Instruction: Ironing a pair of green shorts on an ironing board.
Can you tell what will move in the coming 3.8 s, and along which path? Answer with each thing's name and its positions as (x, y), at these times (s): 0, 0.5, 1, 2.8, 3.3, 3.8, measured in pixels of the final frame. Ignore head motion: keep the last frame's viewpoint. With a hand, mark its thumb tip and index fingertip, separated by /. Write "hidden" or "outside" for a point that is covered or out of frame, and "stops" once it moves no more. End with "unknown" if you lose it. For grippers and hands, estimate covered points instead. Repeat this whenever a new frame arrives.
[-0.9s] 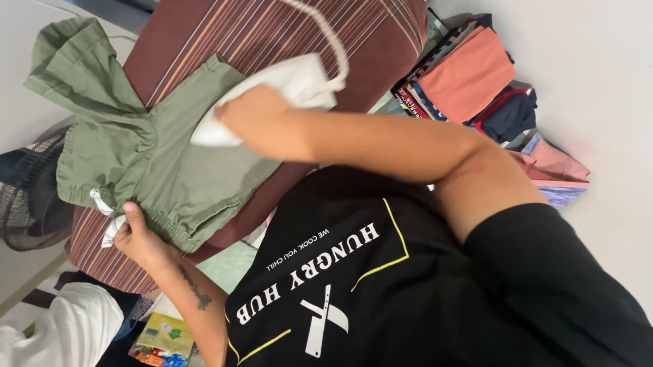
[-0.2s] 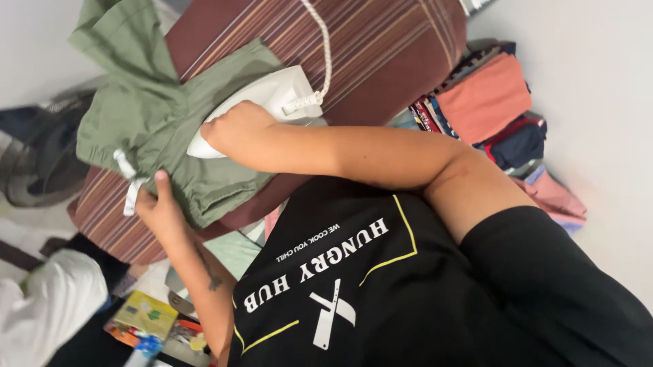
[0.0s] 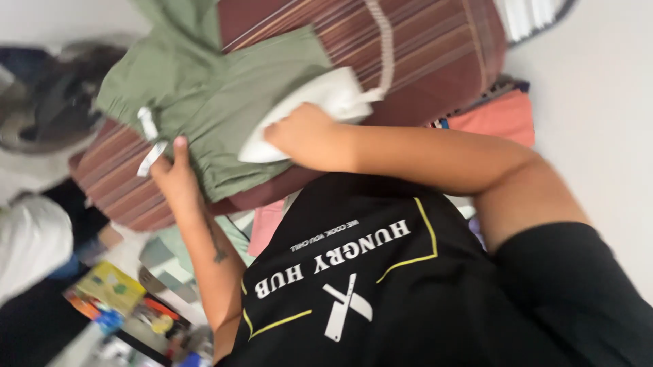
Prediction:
white clothes iron: (306, 114) (274, 110) (267, 116) hidden hidden (314, 119)
left hand: (180, 138)/(175, 145) (178, 131)/(185, 136) (179, 132)/(187, 140) (224, 167)/(220, 177) unknown
right hand: (285, 143)/(279, 137) (270, 127)/(259, 116) (267, 133)/(256, 124) unknown

